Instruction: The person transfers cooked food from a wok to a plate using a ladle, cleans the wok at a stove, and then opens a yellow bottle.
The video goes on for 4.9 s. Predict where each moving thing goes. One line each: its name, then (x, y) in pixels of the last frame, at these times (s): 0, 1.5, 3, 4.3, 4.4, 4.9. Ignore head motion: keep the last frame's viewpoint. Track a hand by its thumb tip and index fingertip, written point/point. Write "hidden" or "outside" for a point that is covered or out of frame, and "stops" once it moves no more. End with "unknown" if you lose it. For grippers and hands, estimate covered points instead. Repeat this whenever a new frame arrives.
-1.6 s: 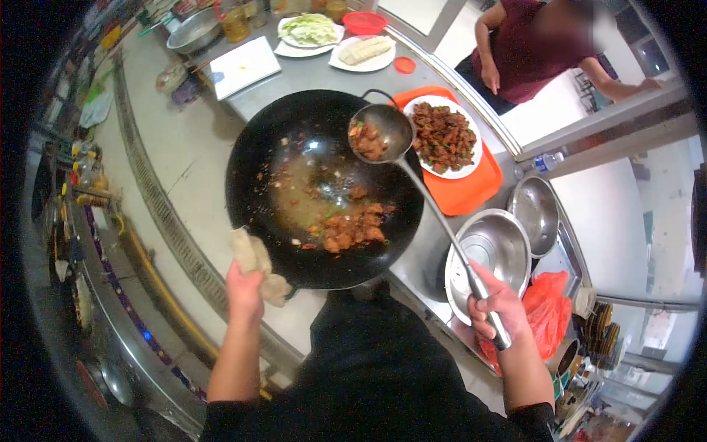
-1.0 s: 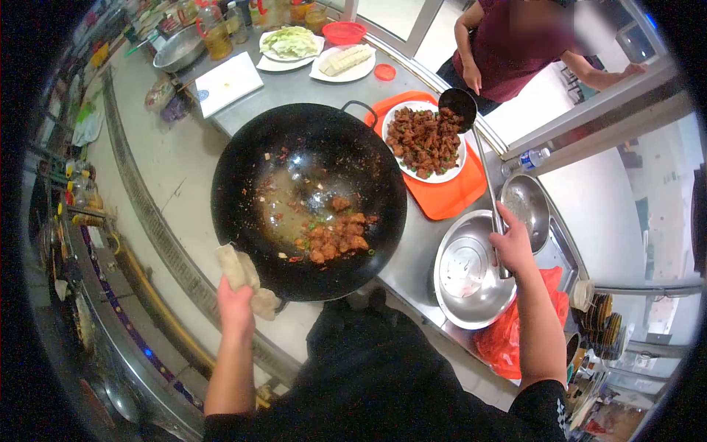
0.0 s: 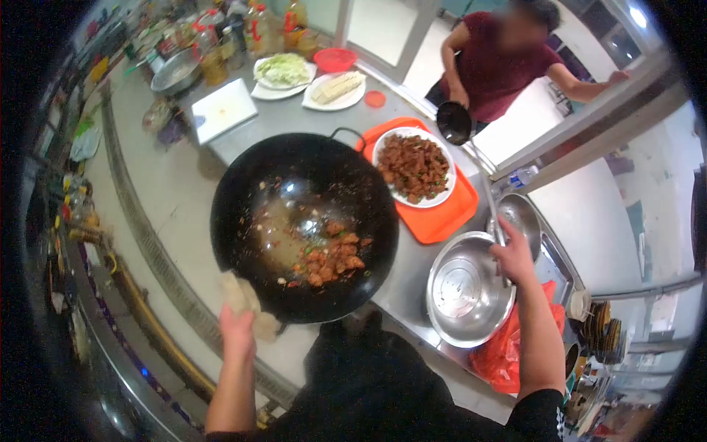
black wok: (305, 228) (273, 254) (295, 239) (293, 242) (293, 243) (282, 247)
long steel ladle: (487, 188) (358, 307) (454, 196) (400, 253) (390, 256) (401, 272)
beige cloth: (245, 302) (260, 316) (240, 305) (243, 308) stops
left hand: (251, 314)/(242, 292) (270, 328)/(255, 300) (245, 318)/(237, 291) (250, 318)/(242, 294) (251, 320)/(244, 295) (252, 323)/(244, 300)
right hand: (495, 254)/(500, 220) (423, 386)/(408, 344) (471, 260)/(474, 224) (453, 337)/(449, 297) (441, 341)/(436, 302) (458, 358)/(453, 322)

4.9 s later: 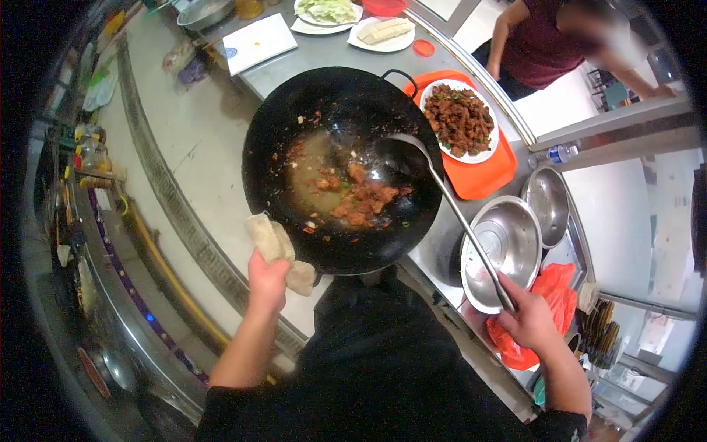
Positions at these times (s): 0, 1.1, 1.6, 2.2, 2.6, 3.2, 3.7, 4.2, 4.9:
black wok: (342, 170) (289, 428) outside (190, 412) stops
long steel ladle: (457, 215) (336, 402) outside hidden hidden hidden hidden hidden hidden
beige cloth: (277, 250) (305, 433) outside hidden hidden hidden hidden hidden hidden
left hand: (286, 262)/(277, 235) outside outside (182, 433)/(184, 426) (154, 332)/(162, 331) (173, 46)/(174, 49) (219, 23)/(220, 22) (261, 59)/(270, 53) (179, 71)/(186, 67)
right hand: (504, 315)/(504, 275) (432, 435)/(414, 405) outside (151, 409)/(161, 409) (125, 218)/(133, 216) (242, 30)/(251, 31) (267, 51)/(276, 54) (291, 135)/(311, 138) (209, 84)/(227, 81)

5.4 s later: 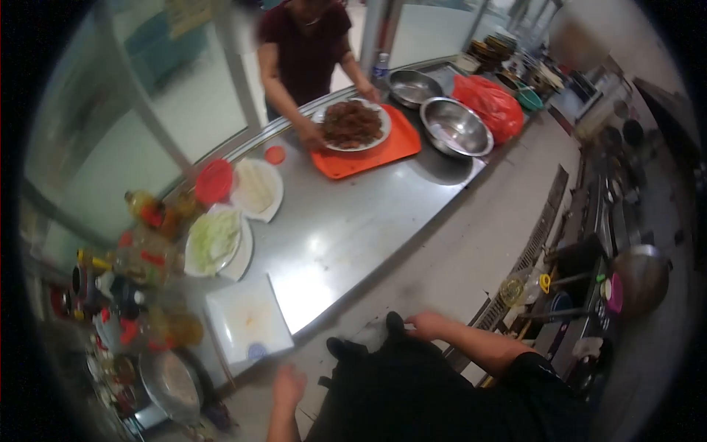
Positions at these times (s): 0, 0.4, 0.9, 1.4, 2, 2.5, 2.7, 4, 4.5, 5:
blue and white bowl: hidden hidden hidden (514, 34) (514, 34) (514, 34) (512, 35) (521, 26) (551, 72) (571, 120)
left hand: (303, 376)/(292, 367) (419, 287)/(409, 273) (550, 174)/(543, 168) (568, 103)/(565, 101) (564, 81)/(560, 79) (565, 81)/(562, 79) (566, 79)/(562, 79) (568, 86)/(566, 85) (572, 66)/(565, 66) (594, 112)/(587, 112)
right hand: (409, 334)/(407, 323) (500, 305)/(500, 301) (564, 199)/(560, 199) (579, 118)/(576, 119) (561, 59)/(558, 58) (542, 48)/(538, 46) (534, 36)/(534, 35) (536, 25)/(534, 26) (570, 62)/(569, 61) (590, 107)/(587, 106)

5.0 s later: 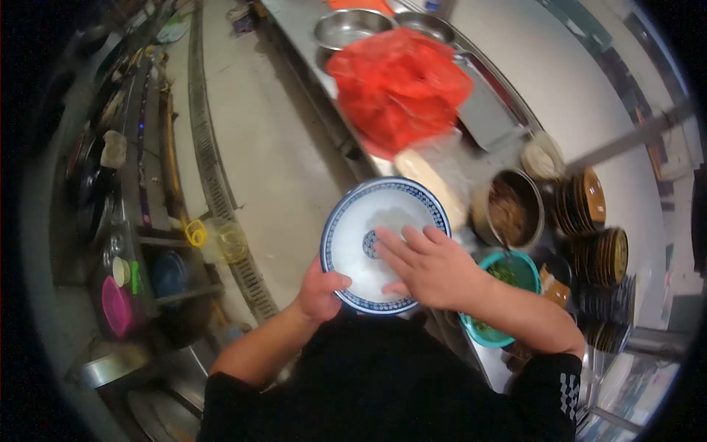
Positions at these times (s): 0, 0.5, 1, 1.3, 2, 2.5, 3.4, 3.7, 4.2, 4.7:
black wok: (93, 199) (93, 199) (93, 199) (93, 199) (127, 146) (194, 42) (256, 2) (260, 3) stops
long steel ladle: hidden hidden hidden (109, 123) (113, 95) (195, 0) outside outside outside outside
beige cloth: (113, 149) (113, 149) (113, 149) (113, 149) (107, 135) (158, 45) outside stops
blue and white bowl: (384, 244) (229, 139) (328, 20) (327, 6) stops
left hand: (346, 281)/(361, 239) (171, 124)/(188, 114) (147, 109)/(151, 112) (111, 135)/(120, 137) (110, 129)/(108, 132) (158, 43)/(159, 43) outside outside stops
right hand: (393, 295)/(389, 252) (220, 95)/(228, 93) (289, 21)/(291, 24) (227, 30)/(225, 40) (133, 79)/(127, 80) outside outside outside outside outside

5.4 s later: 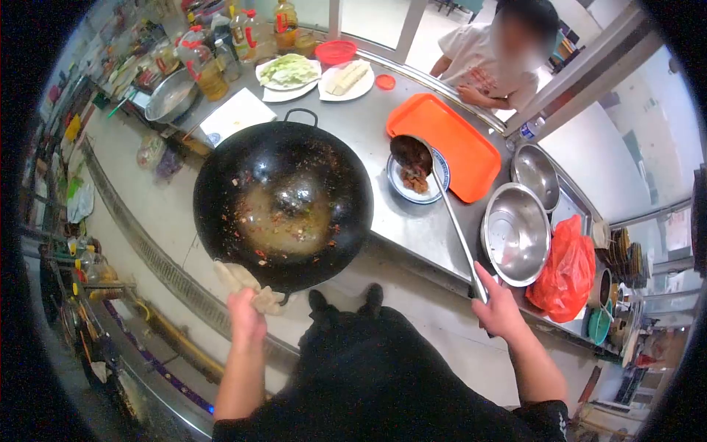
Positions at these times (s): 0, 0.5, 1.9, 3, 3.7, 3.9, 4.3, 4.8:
black wok: (284, 207) (283, 204) outside outside outside outside outside outside
long steel ladle: (451, 214) (423, 228) outside hidden outside outside outside hidden
beige cloth: (246, 285) (255, 288) outside outside outside outside outside outside
left hand: (253, 290)/(254, 280) (257, 290)/(259, 280) outside outside outside outside outside outside
right hand: (480, 307)/(480, 265) (473, 322)/(468, 281) outside unknown

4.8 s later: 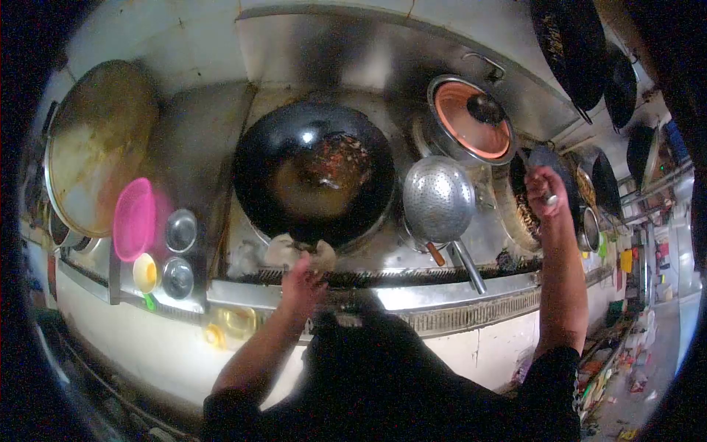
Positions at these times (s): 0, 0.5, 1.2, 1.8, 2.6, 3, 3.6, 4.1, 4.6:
black wok: (314, 175) (304, 178) (304, 179) (301, 185) (307, 182) (318, 174) (344, 174) stops
long steel ladle: (513, 146) (474, 137) (499, 138) (359, 235) (353, 199) (351, 229) stops
beige cloth: (300, 254) (291, 258) (289, 256) (281, 264) (287, 259) (314, 252) (355, 251) stops
perforated steel skimmer: (439, 202) (439, 202) (439, 202) (439, 202) (439, 202) (439, 202) (503, 223) (479, 207) (509, 219)
wire strainer with wooden handle: (425, 238) (425, 238) (425, 238) (425, 238) (425, 238) (425, 238) (425, 238) (425, 238) (479, 246)
left hand: (305, 256)/(313, 258) (297, 257)/(301, 252) (296, 254)/(300, 251) (288, 264)/(290, 259) (291, 259)/(292, 258) (312, 250)/(316, 248) (364, 251)/(354, 236) stops
right hand: (539, 168)/(541, 173) (488, 152)/(488, 153) (532, 146)/(535, 155) (406, 278)/(394, 285) (391, 266)/(376, 236) (426, 260)/(423, 243) (520, 291)/(527, 275) (510, 281)/(515, 260) (519, 288)/(526, 270)

